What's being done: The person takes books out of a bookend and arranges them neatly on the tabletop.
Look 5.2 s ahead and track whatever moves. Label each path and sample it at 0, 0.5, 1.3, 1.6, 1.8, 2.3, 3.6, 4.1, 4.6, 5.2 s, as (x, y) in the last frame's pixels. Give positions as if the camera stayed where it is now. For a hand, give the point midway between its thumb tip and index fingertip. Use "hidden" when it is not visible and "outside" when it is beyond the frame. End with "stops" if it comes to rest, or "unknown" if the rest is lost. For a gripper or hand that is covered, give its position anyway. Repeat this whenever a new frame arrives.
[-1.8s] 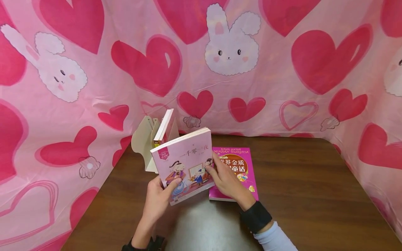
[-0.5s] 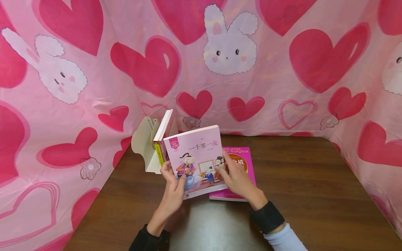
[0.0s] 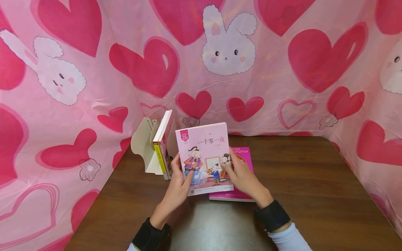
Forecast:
light pink illustrated storybook: (205, 160) (214, 161) (227, 163) (229, 165) (230, 166) (231, 169) stops
left hand: (187, 162) (195, 162) (206, 160) (209, 160) (211, 161) (215, 163) (216, 167) stops
right hand: (223, 158) (232, 158) (241, 160) (242, 163) (243, 164) (244, 166) (244, 170) stops

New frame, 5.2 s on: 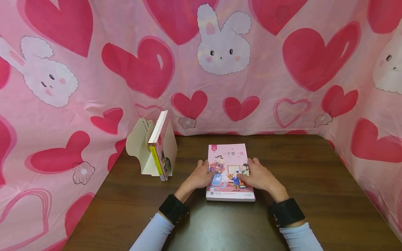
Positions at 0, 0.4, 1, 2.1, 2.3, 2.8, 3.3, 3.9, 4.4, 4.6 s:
yellow paperback book: (158, 145) (158, 145) (158, 145) (158, 145) (158, 145) (157, 146) (156, 147) (155, 150) stops
left hand: (212, 167) (212, 167) (210, 169) (163, 179) (153, 168) (157, 160) (159, 161) (157, 167) stops

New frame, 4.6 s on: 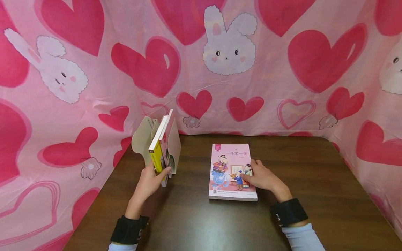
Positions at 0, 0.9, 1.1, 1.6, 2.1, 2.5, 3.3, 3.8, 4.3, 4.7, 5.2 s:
yellow paperback book: (160, 151) (158, 153) (159, 154) (157, 155) (157, 157) (155, 159) (153, 162) (151, 165) (149, 167) (147, 170) (147, 173)
left hand: (164, 163) (163, 164) (164, 163) (160, 165) (160, 168) (159, 170) (155, 175) (153, 178) (151, 181) (149, 184) (147, 188)

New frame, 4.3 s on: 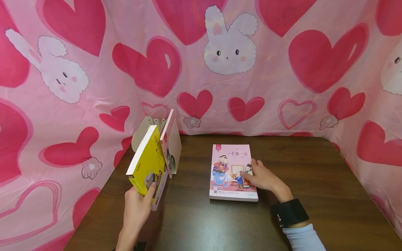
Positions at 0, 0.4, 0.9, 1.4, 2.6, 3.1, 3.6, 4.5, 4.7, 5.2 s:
yellow paperback book: (150, 167) (148, 170) (148, 172) (148, 174) (161, 173) (169, 172) (174, 171) (179, 171) stops
left hand: (151, 181) (150, 184) (148, 188) (149, 190) (162, 189) (169, 186) (174, 186) (177, 182) (177, 181) (176, 179)
right hand: (248, 169) (247, 169) (247, 169) (247, 169) (248, 168) (248, 168) (248, 167) (245, 160) (240, 160) (226, 162)

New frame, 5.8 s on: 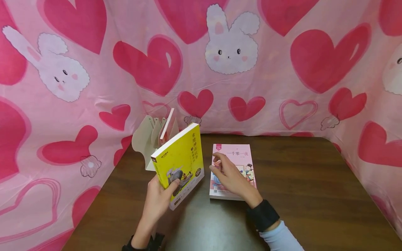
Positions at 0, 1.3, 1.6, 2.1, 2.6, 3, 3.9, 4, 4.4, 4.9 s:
yellow paperback book: (180, 166) (184, 163) (185, 163) (187, 162) (188, 163) (192, 161) (203, 158) (204, 159) (209, 158) (214, 159)
left hand: (178, 175) (178, 170) (178, 169) (176, 165) (166, 163) (171, 162) (182, 157) (183, 157) (188, 156) (193, 155)
right hand: (211, 163) (199, 163) (200, 163) (201, 164) (204, 164) (207, 162) (218, 160) (219, 160) (222, 159) (226, 161)

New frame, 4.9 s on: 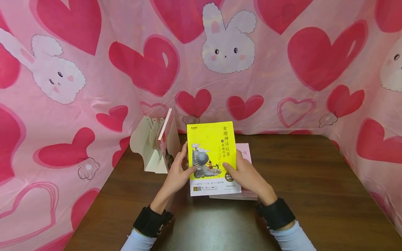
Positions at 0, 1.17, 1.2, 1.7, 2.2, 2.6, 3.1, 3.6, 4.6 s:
yellow paperback book: (213, 159) (227, 162) (227, 162) (230, 164) (232, 166) stops
left hand: (191, 155) (206, 155) (207, 155) (211, 156) (213, 158) (214, 160) stops
right hand: (225, 160) (238, 163) (238, 164) (240, 166) stops

